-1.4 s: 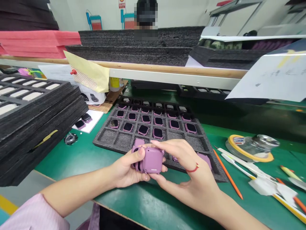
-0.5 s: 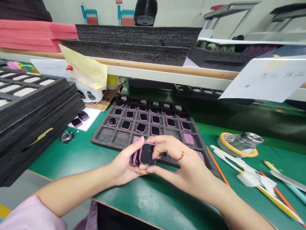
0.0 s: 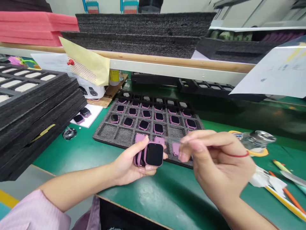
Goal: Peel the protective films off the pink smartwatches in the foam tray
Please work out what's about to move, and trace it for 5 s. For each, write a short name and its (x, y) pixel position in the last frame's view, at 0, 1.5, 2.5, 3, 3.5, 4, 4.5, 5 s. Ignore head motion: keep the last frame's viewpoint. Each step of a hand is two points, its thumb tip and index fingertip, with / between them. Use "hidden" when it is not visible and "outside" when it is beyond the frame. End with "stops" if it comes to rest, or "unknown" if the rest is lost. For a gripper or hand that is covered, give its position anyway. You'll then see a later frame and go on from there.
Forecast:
pink smartwatch: (154, 155) (155, 157) (179, 132) stops
pink smartwatch: (142, 157) (142, 156) (151, 152) (151, 151) (152, 154) stops
clear protective film: hidden hidden hidden (152, 150) (148, 135) (153, 135) (177, 125) (177, 129)
left hand: (150, 136)/(163, 149) (152, 136)/(157, 157) (151, 133)/(163, 148) (148, 131)/(157, 150) (144, 132)/(164, 150) (144, 133)/(163, 151) (146, 133)/(164, 151) (145, 133)/(165, 149)
right hand: (185, 140)/(188, 148) (150, 168)/(153, 143) (174, 137)/(172, 127) (152, 154)/(155, 156) (147, 168)/(152, 141) (150, 165)/(145, 151) (168, 157)/(162, 148) (182, 146)/(191, 132)

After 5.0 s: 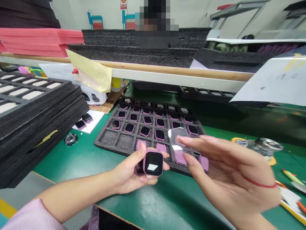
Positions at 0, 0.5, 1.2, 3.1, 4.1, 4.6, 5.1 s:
white and yellow toothbrush: (271, 193) (271, 193) (249, 170) (230, 161) (244, 185) stops
clear protective film: (178, 138) (154, 157) (164, 162) (161, 157) (169, 153) (158, 162) hidden
left hand: (146, 141)/(166, 157) (146, 139)/(161, 153) (159, 146)/(165, 150) (146, 139)/(165, 150) (149, 140)/(169, 155) (151, 141)/(165, 161) (155, 148)/(161, 163)
right hand: (184, 155)/(192, 141) (164, 174)/(160, 168) (242, 159)/(250, 166) (217, 163)/(221, 167) (177, 142)/(175, 143) (164, 159)/(166, 146) (151, 171)/(151, 148)

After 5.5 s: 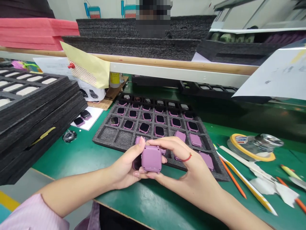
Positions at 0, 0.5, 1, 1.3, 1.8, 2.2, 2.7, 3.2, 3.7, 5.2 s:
pink smartwatch: (152, 158) (161, 131) (124, 137) stops
pink smartwatch: (138, 163) (153, 177) (157, 204) (160, 172) (153, 155) (153, 156) (153, 158) (154, 158) (155, 164) (108, 133)
clear protective film: hidden hidden hidden hidden (153, 154) (151, 136) (148, 138) (155, 157) hidden hidden
left hand: (148, 136)/(161, 155) (181, 187)/(169, 187) (176, 183)/(178, 227) (160, 151)/(173, 169) (150, 136)/(161, 154) (147, 135)/(166, 151) (148, 137)/(166, 152) (148, 138)/(166, 154) (150, 139)/(161, 160) (167, 206)/(166, 208)
right hand: (149, 168)/(148, 145) (153, 139)/(156, 127) (122, 140)/(124, 128) (154, 141)/(152, 137) (157, 156)/(160, 160) (152, 169)/(157, 141) (151, 168)/(155, 139) (180, 180)/(159, 171) (148, 170)/(150, 148) (116, 125)/(117, 117)

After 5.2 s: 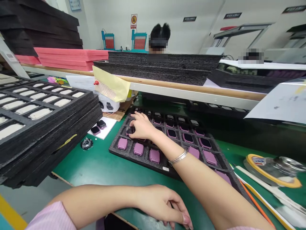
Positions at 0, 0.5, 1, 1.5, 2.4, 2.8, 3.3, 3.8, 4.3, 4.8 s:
pink smartwatch: (130, 130) (145, 134) (163, 137) (177, 141) (203, 174) (195, 173) (196, 174) (198, 177) (194, 179) (187, 174)
pink smartwatch: hidden (144, 137) (160, 139) (174, 142) (197, 170) (189, 168) (191, 170) (193, 172) (188, 172) (182, 170)
pink smartwatch: (159, 130) (158, 135) (158, 140) (171, 143) (183, 169) (177, 167) (178, 169) (180, 172) (176, 170) (170, 170)
pink smartwatch: (172, 134) (171, 137) (170, 141) (169, 145) (176, 166) (170, 164) (171, 166) (172, 169) (169, 167) (163, 168)
left hand: (189, 227)/(189, 229) (190, 227)/outside (189, 228)/outside (194, 220)/(188, 221) (176, 155)/(187, 168) (194, 185)/(183, 166) (200, 199)/(186, 168) (199, 199)/(188, 165) (194, 181)/(191, 169) (197, 195)/(184, 164)
right hand: (131, 135)/(131, 127) (145, 140)/(147, 133) (160, 145)/(162, 136) (175, 149)/(170, 140) (172, 176)/(188, 140) (168, 176)/(178, 139) (167, 180)/(181, 140) (169, 183)/(190, 141) (167, 179)/(185, 143) (183, 197)/(191, 141)

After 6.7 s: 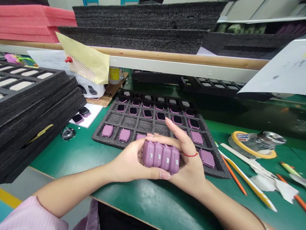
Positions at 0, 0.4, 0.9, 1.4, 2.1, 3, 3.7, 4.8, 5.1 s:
pink smartwatch: (175, 160) (176, 162) (170, 162) (165, 161) (167, 167) (158, 151) (156, 156) stops
pink smartwatch: (166, 158) (167, 159) (161, 157) (157, 158) (160, 165) (147, 152) (142, 156) (143, 153) (141, 155)
pink smartwatch: (157, 155) (159, 156) (153, 155) (149, 157) (152, 165) (141, 152) (136, 155) stops
pink smartwatch: (149, 153) (150, 153) (145, 153) (141, 155) (144, 165) (135, 152) (131, 153) stops
clear protective film: hidden hidden hidden hidden hidden (159, 151) (153, 129) (159, 156) hidden
left hand: (176, 182)/(173, 152) (162, 159)/(163, 149) (165, 163)/(161, 147) (171, 178)/(165, 147) (168, 176)/(170, 155) (151, 139)/(163, 147) (143, 145)/(168, 157) (152, 153)/(160, 147) (145, 137)/(160, 147)
right hand: (146, 167)/(168, 121) (147, 164)/(169, 123) (146, 163)/(160, 125) (145, 177)/(159, 134) (162, 161)/(147, 129) (158, 159)/(164, 157) (152, 169)/(157, 140) (154, 171)/(153, 152) (150, 166)/(154, 143)

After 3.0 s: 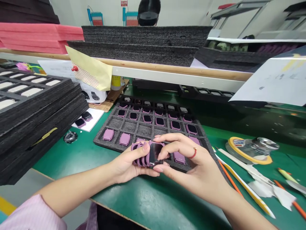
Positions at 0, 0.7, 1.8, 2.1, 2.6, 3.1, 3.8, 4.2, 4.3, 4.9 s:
pink smartwatch: (156, 153) (154, 158) (153, 158) (152, 158) (157, 148) (162, 143) (159, 133) stops
pink smartwatch: (146, 155) (141, 158) (142, 155) (141, 157) (145, 153) (149, 153) (148, 153) (149, 155) stops
clear protective film: (157, 153) (152, 133) (157, 158) hidden hidden hidden hidden hidden hidden hidden
clear protective film: hidden hidden hidden hidden hidden hidden (150, 154) (170, 143) (161, 134) (167, 128)
left hand: (150, 142)/(161, 151) (142, 147)/(165, 159) (150, 155)/(158, 150) (145, 140)/(159, 150) (152, 145)/(158, 145) (155, 148)/(155, 142) (146, 134)/(153, 150) (148, 136)/(157, 150) stops
right hand: (156, 161)/(162, 159) (150, 170)/(155, 143) (153, 172)/(152, 154) (149, 168)/(153, 145) (155, 156)/(155, 136) (160, 146)/(160, 130) (147, 164)/(151, 159) (177, 145)/(182, 147) (163, 158)/(171, 141) (175, 144)/(178, 134)

